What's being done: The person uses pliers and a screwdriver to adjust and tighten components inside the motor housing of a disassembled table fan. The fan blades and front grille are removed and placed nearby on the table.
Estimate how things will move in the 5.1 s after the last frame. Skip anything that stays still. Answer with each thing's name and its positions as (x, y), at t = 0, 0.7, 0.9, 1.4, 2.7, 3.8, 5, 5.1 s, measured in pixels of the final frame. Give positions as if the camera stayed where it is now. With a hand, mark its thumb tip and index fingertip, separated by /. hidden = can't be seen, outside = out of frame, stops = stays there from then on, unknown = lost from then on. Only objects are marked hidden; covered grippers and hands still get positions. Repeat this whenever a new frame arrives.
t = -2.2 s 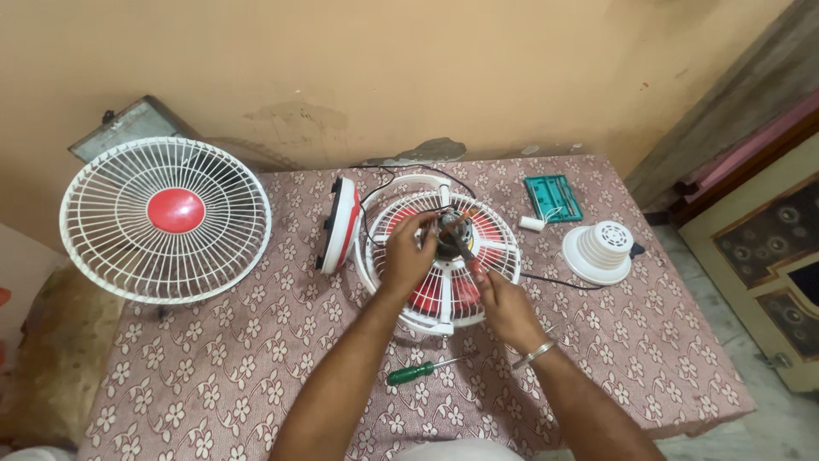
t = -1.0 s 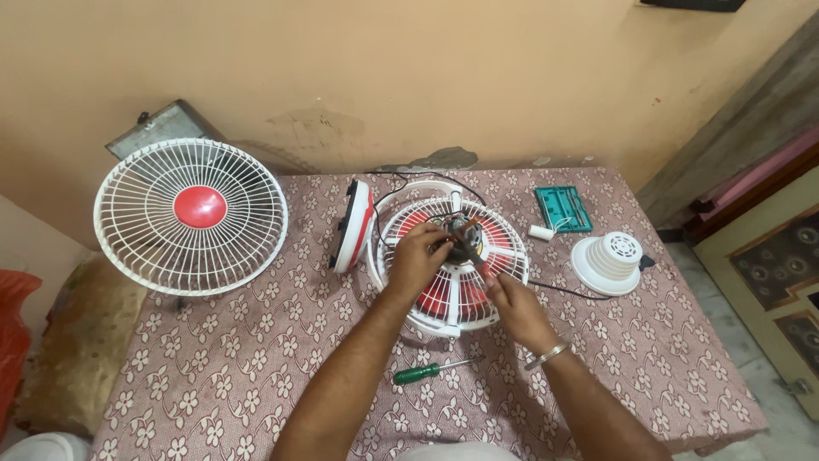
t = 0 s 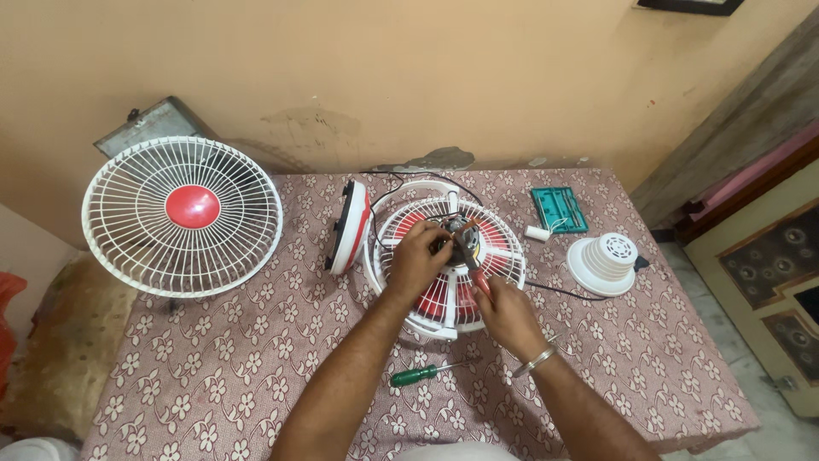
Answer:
red-handled pliers: (477, 273) (479, 267) (486, 262) (490, 257) (493, 257) (502, 250) (498, 280) (498, 279)
left hand: (451, 248)/(447, 237) (455, 247)/(448, 239) (455, 246)/(447, 239) (455, 245)/(447, 238) (455, 252)/(444, 226) (457, 253)/(446, 227) (488, 270)/(507, 251) (488, 270)/(501, 257)
right hand: (476, 293)/(484, 300) (481, 286)/(493, 285) (486, 279)/(500, 277) (490, 272)/(503, 282) (497, 273)/(492, 266) (505, 258)/(511, 255) (508, 261)/(491, 272) (508, 265)/(497, 272)

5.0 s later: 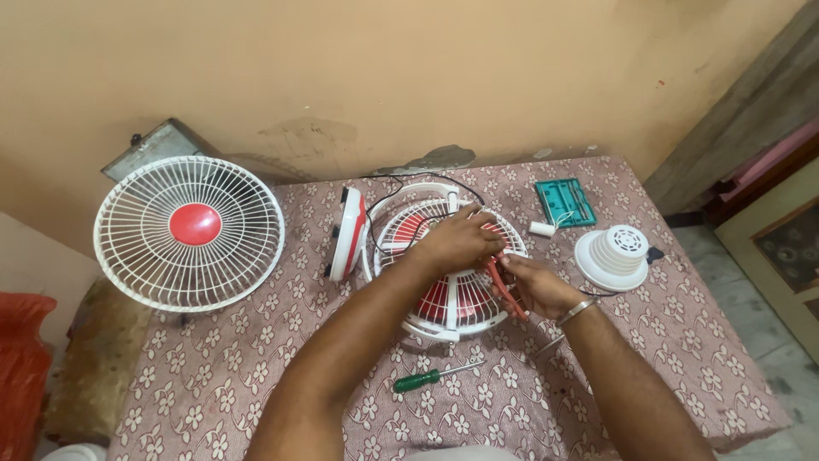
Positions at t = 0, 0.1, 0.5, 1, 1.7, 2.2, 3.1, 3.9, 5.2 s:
red-handled pliers: (496, 274) (497, 273) (500, 257) (494, 250) (494, 255) (492, 255) (494, 254) (493, 253) (503, 246)
left hand: (486, 265)/(505, 244) (486, 264)/(500, 250) (487, 265)/(500, 227) (465, 265)/(446, 210) (466, 265)/(447, 210) (466, 266)/(447, 210) (452, 234)/(455, 214) (452, 232)/(453, 215) (463, 223)/(465, 223)
right hand: (505, 254)/(489, 266) (505, 258)/(496, 266) (499, 277)/(516, 248) (497, 276)/(516, 246) (499, 273)/(504, 261) (502, 268)/(502, 277) (504, 265)/(504, 286) (502, 267)/(500, 263) (506, 272)/(528, 254)

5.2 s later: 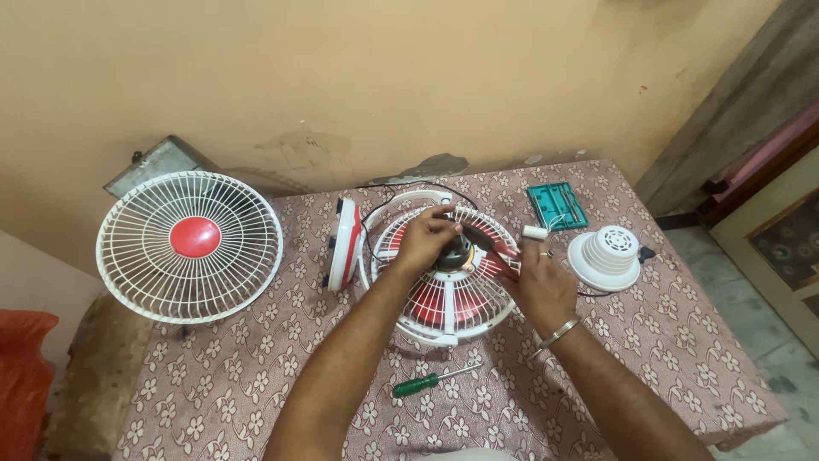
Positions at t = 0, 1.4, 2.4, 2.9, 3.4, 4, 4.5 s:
red-handled pliers: (498, 251) (516, 232) (513, 229) (513, 235) (518, 231) (506, 246) (502, 245)
right hand: (501, 276)/(523, 258) (529, 242)/(535, 238) (528, 238)/(535, 234) (519, 251)/(522, 249) (520, 243)/(534, 252) (510, 263)/(512, 258) (502, 250)/(518, 262)

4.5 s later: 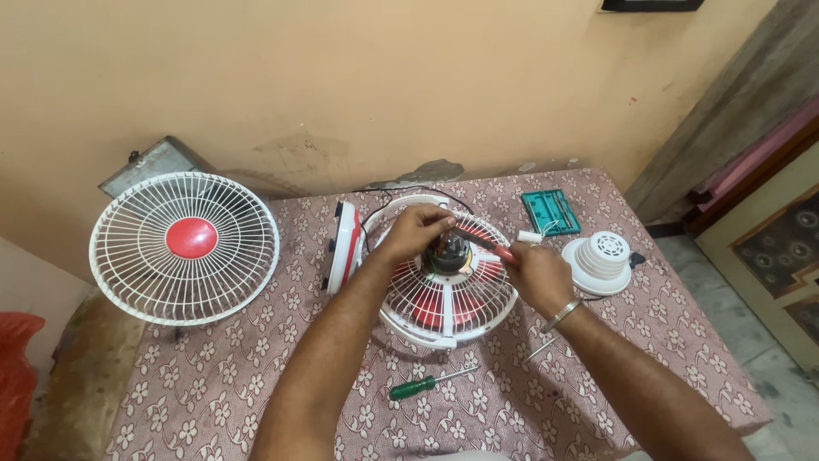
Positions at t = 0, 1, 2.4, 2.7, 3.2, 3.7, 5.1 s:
left hand: (452, 222)/(454, 221) (451, 221)/(452, 221) (441, 255)/(443, 228) (443, 254)/(445, 228) (440, 257)/(445, 233) (446, 234)/(449, 223) (445, 238)/(452, 226)
right hand: (498, 254)/(513, 267) (505, 256)/(515, 256) (504, 255)/(509, 249) (497, 265)/(505, 264) (514, 242)/(516, 241) (506, 248)/(515, 240) (494, 256)/(510, 249)

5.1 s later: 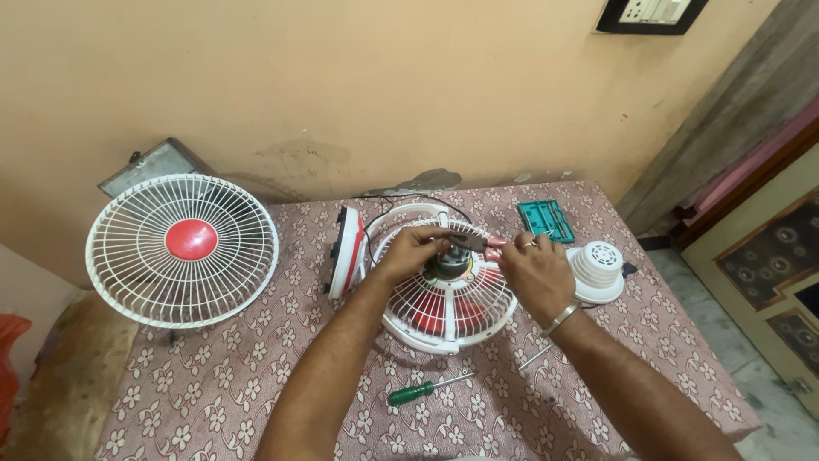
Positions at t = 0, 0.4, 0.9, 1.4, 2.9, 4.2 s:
red-handled pliers: (490, 247) (492, 248) (492, 249) (493, 248) (498, 243) (522, 266)
left hand: (447, 243)/(455, 232) (448, 245)/(455, 236) (444, 250)/(448, 246) (446, 251)/(446, 248) (453, 237)/(456, 237) (451, 233)/(453, 233)
right hand: (497, 261)/(512, 255) (494, 260)/(502, 253) (494, 261)/(506, 256) (495, 259)/(508, 254) (500, 255)/(513, 254) (514, 280)/(525, 288)

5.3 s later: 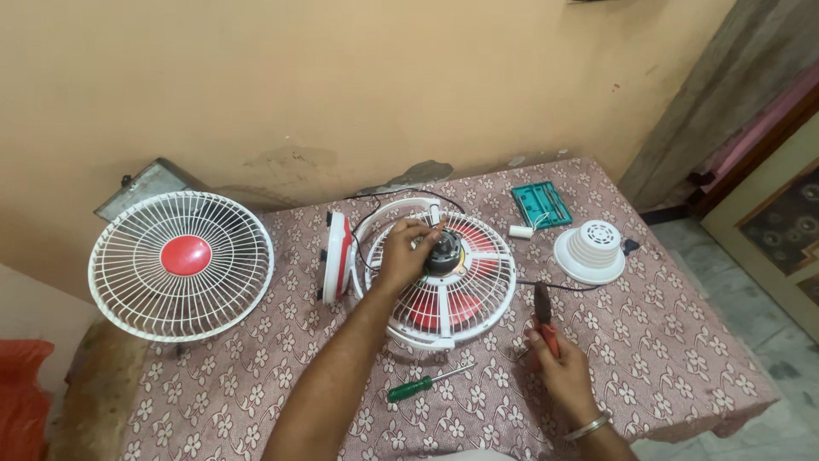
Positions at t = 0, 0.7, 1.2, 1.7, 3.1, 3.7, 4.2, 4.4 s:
left hand: (438, 236)/(435, 235) (449, 231)/(445, 221) (447, 236)/(450, 224) (449, 237)/(452, 230) (449, 238)/(450, 234) stops
right hand: (533, 335)/(529, 332) (529, 337)/(524, 348) stops

